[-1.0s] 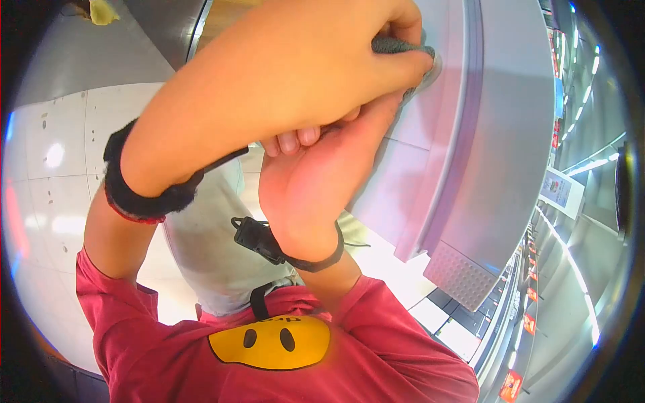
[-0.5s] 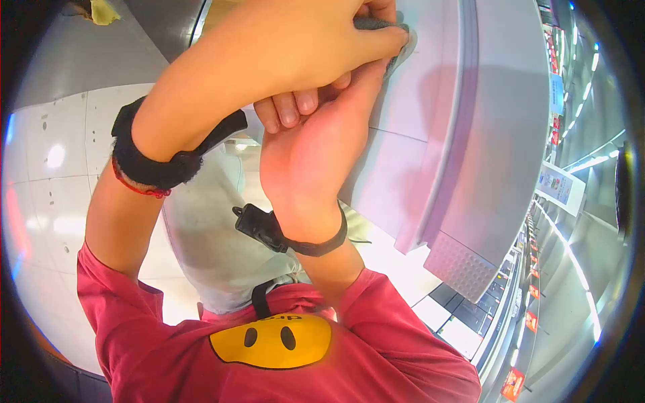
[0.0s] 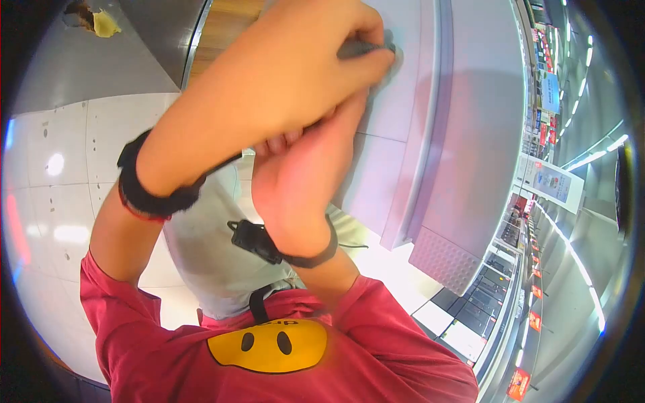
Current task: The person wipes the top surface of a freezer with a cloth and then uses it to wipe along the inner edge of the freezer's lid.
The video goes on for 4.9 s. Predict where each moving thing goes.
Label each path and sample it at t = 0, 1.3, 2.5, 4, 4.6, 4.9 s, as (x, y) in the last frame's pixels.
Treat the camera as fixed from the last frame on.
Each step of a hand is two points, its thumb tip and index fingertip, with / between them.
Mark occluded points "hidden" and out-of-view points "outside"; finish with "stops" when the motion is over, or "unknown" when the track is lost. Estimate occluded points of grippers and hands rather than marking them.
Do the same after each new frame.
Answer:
grey cloth: (365, 48) (371, 49) (367, 41) (363, 42) (405, 63) (390, 47)
left hand: (393, 66)/(366, 60) (417, 52)/(373, 69) (399, 43)/(367, 69) (397, 53)/(367, 52) (412, 74)/(373, 77) (409, 66)/(378, 69)
right hand: (364, 77)/(319, 117) (369, 82)/(317, 114) (367, 69)/(316, 89) (354, 86)/(313, 107) (377, 92)/(329, 81) (363, 83)/(328, 51)

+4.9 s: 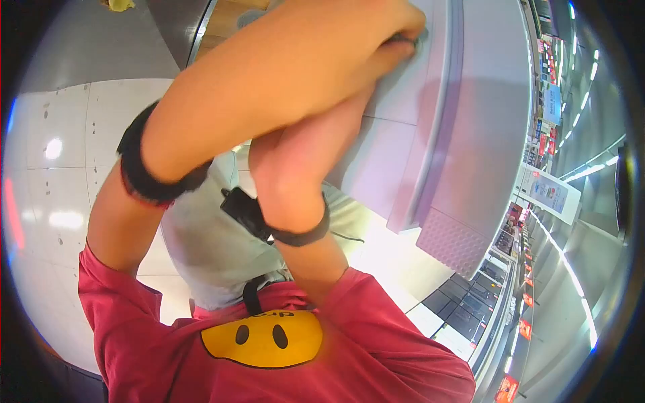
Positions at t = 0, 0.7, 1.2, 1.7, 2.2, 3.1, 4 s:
grey cloth: (405, 41) (393, 33) (388, 34) (389, 33) (399, 34) (326, 187) (439, 327)
left hand: (424, 59)/(394, 59) (421, 45)/(384, 47) (410, 37)/(384, 36) (422, 39)/(397, 42) (414, 42)/(392, 36) (331, 195)/(328, 187) (413, 370)/(416, 365)
right hand: (377, 74)/(343, 41) (380, 58)/(341, 49) (374, 53)/(336, 81) (374, 56)/(338, 84) (389, 65)/(340, 87) (321, 196)/(287, 177) (408, 342)/(400, 344)

